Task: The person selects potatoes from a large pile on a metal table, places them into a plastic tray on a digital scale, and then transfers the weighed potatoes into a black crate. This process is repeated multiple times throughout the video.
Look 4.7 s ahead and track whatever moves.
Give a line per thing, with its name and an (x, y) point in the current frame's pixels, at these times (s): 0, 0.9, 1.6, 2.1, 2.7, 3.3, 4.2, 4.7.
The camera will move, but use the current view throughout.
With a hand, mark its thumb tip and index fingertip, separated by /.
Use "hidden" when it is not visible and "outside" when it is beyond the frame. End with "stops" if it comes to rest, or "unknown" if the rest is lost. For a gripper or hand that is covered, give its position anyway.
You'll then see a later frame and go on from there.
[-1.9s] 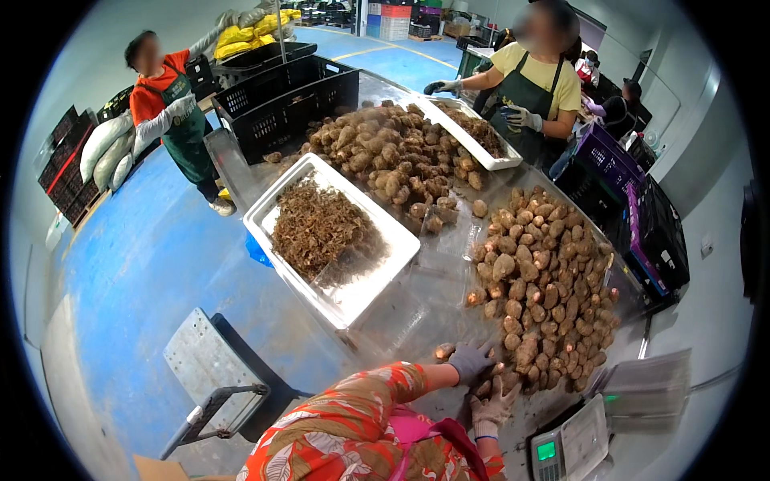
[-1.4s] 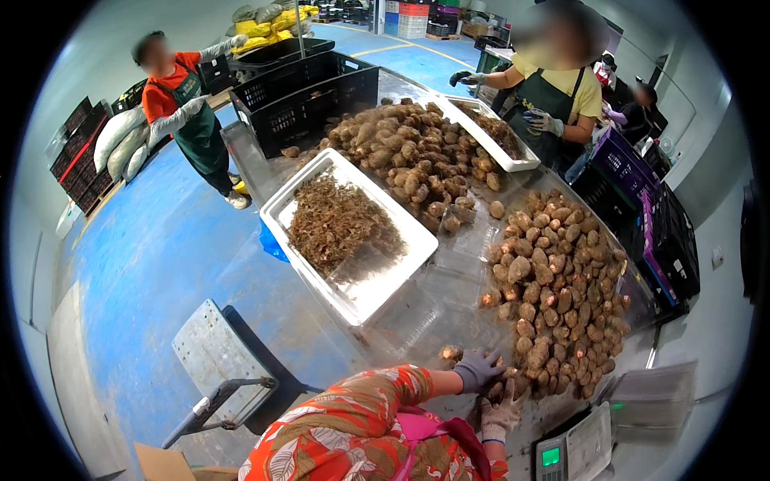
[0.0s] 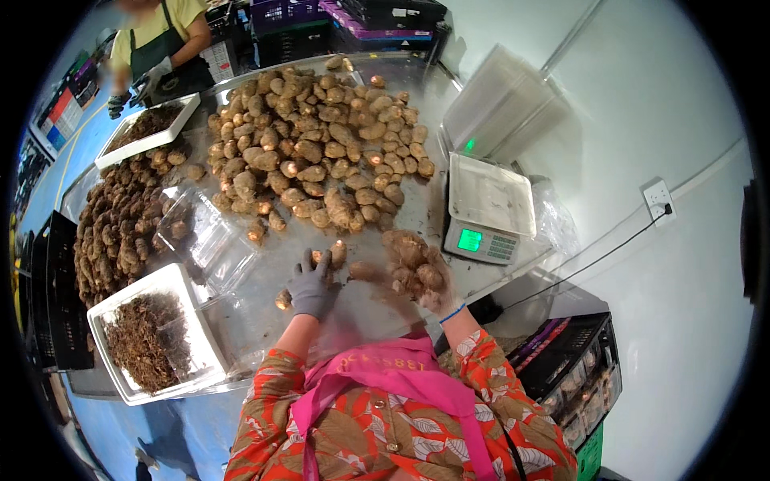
large oblong brown taro: (409, 250) (394, 253) (390, 255) (410, 255) (499, 161) (483, 172) stops
small oval brown taro: (338, 254) (338, 254) (338, 254) (338, 254) (338, 254) (338, 254) (499, 158) (508, 154)
small round brown taro: (430, 277) (427, 272) (421, 273) (430, 272) (472, 215) (500, 176) stops
left hand: (338, 287)/(327, 253) (347, 238)/(338, 235) (375, 245)/(360, 222) (395, 245)/(392, 241) (367, 259)/(345, 233) (346, 262)/(332, 234) (355, 256)/(350, 235) (368, 262)/(361, 236)
right hand: (435, 248)/(403, 246) (431, 238)/(398, 246) (429, 241)/(395, 256) (428, 241)/(409, 239) (494, 160)/(501, 147) (373, 256)/(365, 224) (492, 162)/(499, 151) (442, 231)/(438, 216)

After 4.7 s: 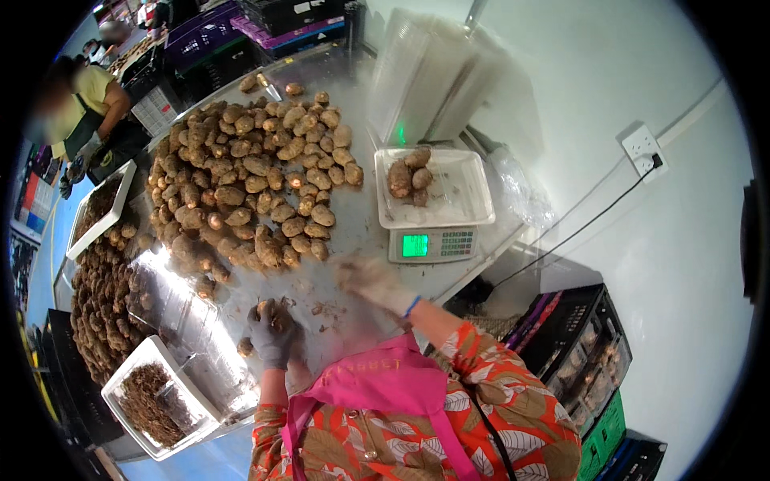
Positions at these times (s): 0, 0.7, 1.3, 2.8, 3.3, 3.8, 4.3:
medium oval brown taro: hidden (336, 309) (408, 189) (405, 201) stops
large tapered brown taro: hidden hidden hidden (307, 311) (320, 286) (339, 260) (351, 238)
left hand: (284, 323)/(268, 300) (292, 297)/(294, 277) (272, 302)/(275, 290) (284, 292)/(304, 285) (318, 288)/(315, 258) (342, 262)/(331, 235) (367, 235)/(357, 206)
right hand: (342, 280)/(336, 262) (333, 278)/(316, 287) (423, 190)/(429, 162) (345, 272)/(338, 251) (417, 191)/(414, 170) (435, 169)/(433, 138) (429, 167)/(427, 157)

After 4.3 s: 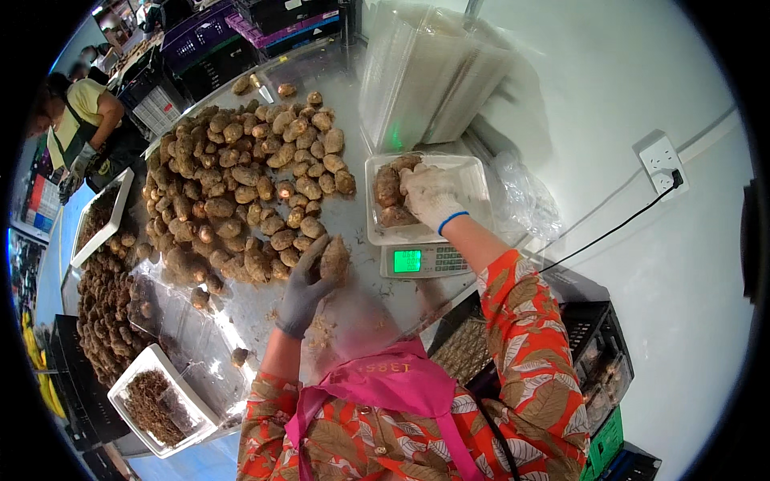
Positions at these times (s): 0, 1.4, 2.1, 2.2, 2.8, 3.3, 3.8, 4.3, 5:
medium oval brown taro: (397, 216) (397, 216) (397, 216) (397, 216) (397, 216) (390, 220) (338, 261) (292, 307) (260, 312)
large tapered brown taro: (334, 260) (417, 207) stops
small egg-shaped taro: hidden hidden hidden hidden hidden hidden hidden (261, 339) (243, 337)
left hand: (338, 273)/(329, 238) (319, 295)/(354, 296) (287, 315)/(287, 309) (276, 315)/(270, 310) (256, 317)/(248, 316) (254, 329)/(243, 327) (267, 327)/(273, 309) (266, 329)/(269, 295) (232, 323)/(243, 302)
right hand: (415, 188)/(414, 176) (346, 327)/(342, 311) (396, 218)/(401, 196) (397, 217)/(400, 196) (376, 226)/(383, 207) (357, 235)/(370, 218) (305, 285)/(308, 239) (281, 243)/(282, 220) (243, 243)/(242, 225)

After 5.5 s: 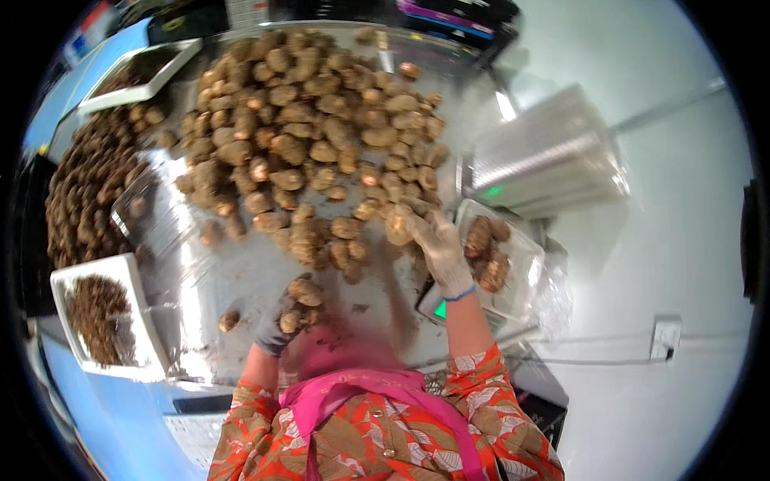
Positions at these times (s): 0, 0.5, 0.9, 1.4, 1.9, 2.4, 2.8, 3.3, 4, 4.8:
medium oval brown taro: (306, 292) (331, 298) (293, 288) hidden hidden hidden hidden hidden hidden hidden
round brown taro: (399, 225) (472, 265) stops
small egg-shaped taro: (290, 321) (288, 318) (259, 306) (241, 253) (272, 263) (267, 274) (310, 312) (346, 301) (399, 278) (453, 260)
left hand: (292, 303)/(308, 279) (314, 303)/(327, 281) (283, 297)/(289, 273) (270, 273)/(258, 249) (297, 285)/(287, 258) (299, 293)/(289, 270) (332, 310)/(360, 286) (381, 290)/(402, 278) (473, 279)/(484, 256) (517, 251)/(517, 229)
right hand: (404, 218)/(403, 207) (531, 275)/(535, 267) (560, 315)/(557, 310) (550, 321)/(545, 319) (548, 304)/(552, 293) (517, 278)/(525, 256) (506, 282)/(518, 254) (524, 271)/(534, 251) (520, 264)/(518, 259) (533, 270)/(534, 256)

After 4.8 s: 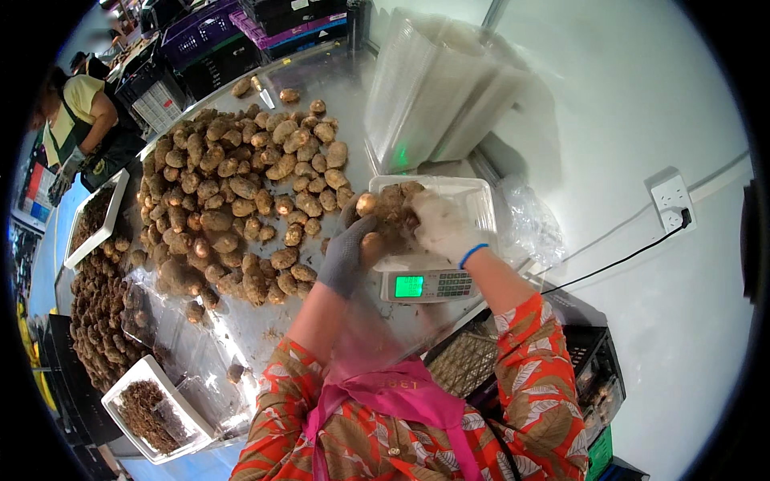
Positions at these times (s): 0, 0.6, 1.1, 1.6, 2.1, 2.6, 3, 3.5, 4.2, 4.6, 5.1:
large tapered brown taro: hidden (440, 210) (425, 221) (425, 220) (425, 220) (454, 206) (452, 228) hidden hidden hidden hidden
small egg-shaped taro: (373, 247) (418, 243) stops
left hand: (370, 218)/(368, 195) (350, 198)/(336, 171) (274, 271)/(276, 247) (258, 319)/(246, 306) (236, 328)/(240, 322) (266, 303)/(291, 297) (291, 276)/(322, 276) (324, 299)/(333, 296) (295, 309)/(321, 305) (280, 307)/(321, 299) (240, 342)/(259, 330)
right hand: (418, 222)/(416, 207) (436, 216)/(437, 202) (422, 197)/(430, 181) (499, 265)/(489, 261) (459, 267)/(460, 250) (455, 208)/(452, 187) (461, 206)/(456, 190) (425, 225)/(427, 211) (411, 212)/(409, 206) (366, 289)/(354, 267) (344, 343)/(333, 333)

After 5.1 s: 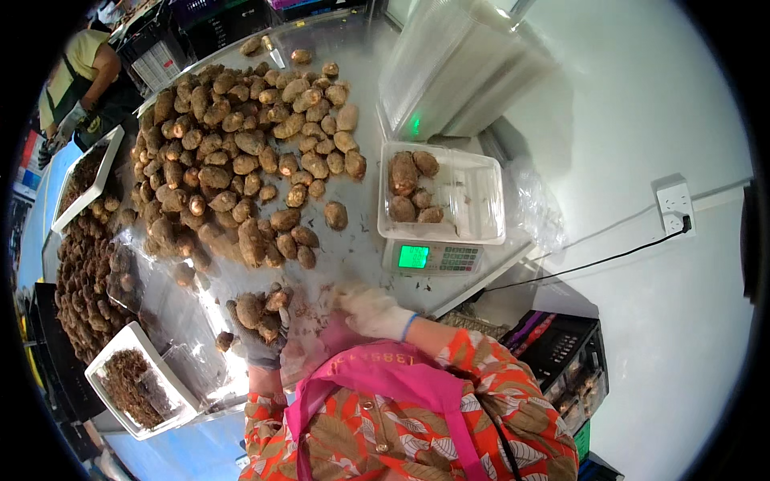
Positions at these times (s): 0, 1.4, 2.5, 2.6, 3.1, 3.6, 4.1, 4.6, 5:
large oblong brown taro: (403, 173) (403, 173) (420, 169) (419, 169) (425, 176) (422, 176) (422, 173) (427, 178) (433, 179)
small oval brown taro: (426, 162) (426, 162) (434, 155) (433, 154) (439, 155) (437, 151) (437, 151) (438, 153) (443, 155)
round brown taro: (402, 209) (402, 209) hidden hidden (442, 208) (433, 208) (439, 208) (449, 210) (451, 211)
small egg-shaped taro: (431, 215) (431, 215) hidden hidden hidden hidden (462, 202) (470, 196) (473, 199)
left hand: (235, 304)/(257, 291) (247, 252)/(221, 238) (424, 136)/(413, 139) (426, 136)/(413, 140) (447, 126)/(434, 120) (452, 116)/(444, 113) (414, 141)/(411, 142) (409, 149)/(407, 148) (287, 172)/(288, 159)
right hand: (351, 310)/(341, 298) (515, 240)/(503, 227) (481, 201)/(502, 187) (480, 202)/(502, 188) (443, 247)/(434, 224) (447, 209)/(460, 179) (460, 230)/(448, 230) (456, 224)/(450, 228) (541, 254)/(533, 250)

